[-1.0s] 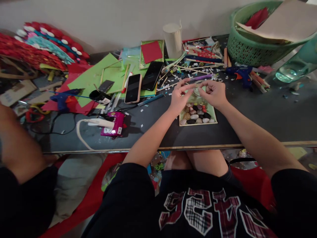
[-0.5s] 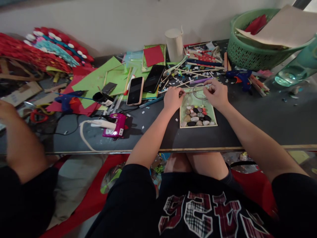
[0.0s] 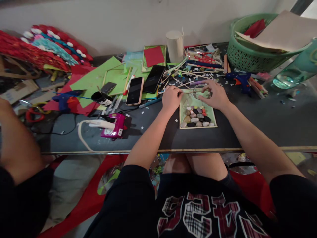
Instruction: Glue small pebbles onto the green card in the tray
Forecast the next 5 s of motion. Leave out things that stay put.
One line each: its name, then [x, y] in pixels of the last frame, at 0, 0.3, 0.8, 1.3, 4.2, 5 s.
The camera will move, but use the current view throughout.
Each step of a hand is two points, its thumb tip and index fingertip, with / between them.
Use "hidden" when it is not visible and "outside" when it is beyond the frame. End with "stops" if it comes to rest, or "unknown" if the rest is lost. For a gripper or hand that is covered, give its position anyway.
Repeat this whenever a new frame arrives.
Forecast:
thin roll of tape: [202, 91] [200, 87] [216, 69] [197, 87] [195, 92] [195, 92]
left hand: [181, 93]/[182, 94] [174, 88]/[176, 89] [165, 82]/[167, 84] [164, 87]/[168, 84] [178, 96]/[185, 91] [179, 96]/[185, 92]
right hand: [200, 97]/[200, 85] [200, 96]/[196, 84] [213, 79]/[216, 67] [202, 93]/[198, 82] unknown

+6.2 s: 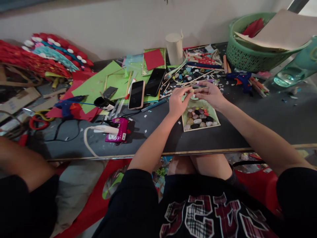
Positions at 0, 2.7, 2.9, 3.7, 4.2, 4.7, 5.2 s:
left hand: [192, 92]/[192, 89] [175, 91]/[181, 88] stops
right hand: [194, 96]/[197, 84] [194, 75]/[190, 60] [195, 74]/[190, 61] [189, 76]/[184, 67] [188, 75]/[183, 66] [189, 76]/[184, 65] [185, 71]/[179, 60]

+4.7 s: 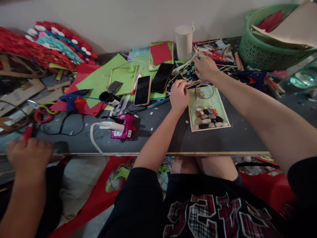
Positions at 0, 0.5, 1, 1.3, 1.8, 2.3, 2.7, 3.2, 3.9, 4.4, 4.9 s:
right hand: [197, 73]/[193, 61] [194, 68]/[188, 56] [190, 68]/[185, 54] [189, 67]/[184, 56] [183, 68]/[188, 53] [209, 105]/[210, 91] [208, 104]/[208, 95] stops

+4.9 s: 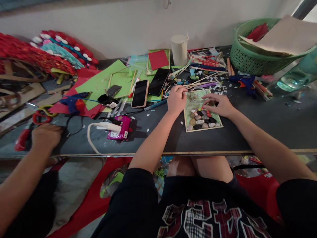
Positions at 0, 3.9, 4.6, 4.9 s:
left hand: [181, 94]/[187, 93] [106, 118]/[104, 116] [88, 102]/[86, 104] [89, 88]/[82, 91]

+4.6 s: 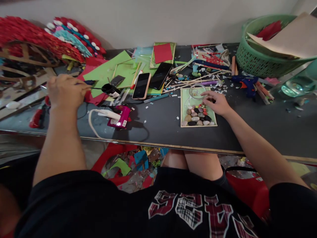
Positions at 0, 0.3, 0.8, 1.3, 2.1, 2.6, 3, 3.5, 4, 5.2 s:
left hand: [92, 89]/[91, 92] [93, 77]/[87, 79] [110, 39]/[136, 61] [172, 55]/[187, 78] [189, 57]/[187, 70] [189, 63]/[187, 62] [191, 64]/[191, 58] [191, 61]/[190, 62] [195, 65]/[193, 64] [196, 79]/[194, 81]

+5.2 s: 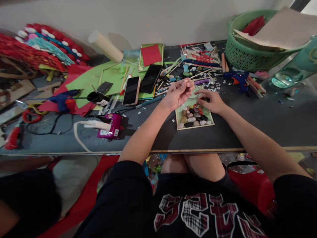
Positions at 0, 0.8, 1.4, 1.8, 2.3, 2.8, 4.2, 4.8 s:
thin roll of tape: [193, 92] [193, 92] [200, 88] [200, 88] [199, 89] [192, 91] stops
small pale pebble: [188, 81] [195, 89] [195, 90] [193, 87] [190, 89] hidden [189, 87] [195, 99]
left hand: [188, 78]/[186, 80] [188, 79]/[187, 82] [201, 86]/[193, 95] [198, 82]/[189, 91] [180, 95]/[182, 95] [197, 103]/[195, 101] [190, 86]/[189, 85] [195, 100]/[195, 98]
right hand: [198, 101]/[194, 95] [197, 101]/[194, 95] [202, 91]/[199, 82] [199, 94]/[199, 83] [199, 95]/[199, 84] [200, 94]/[199, 93] [196, 97]/[196, 96] [202, 91]/[200, 92]

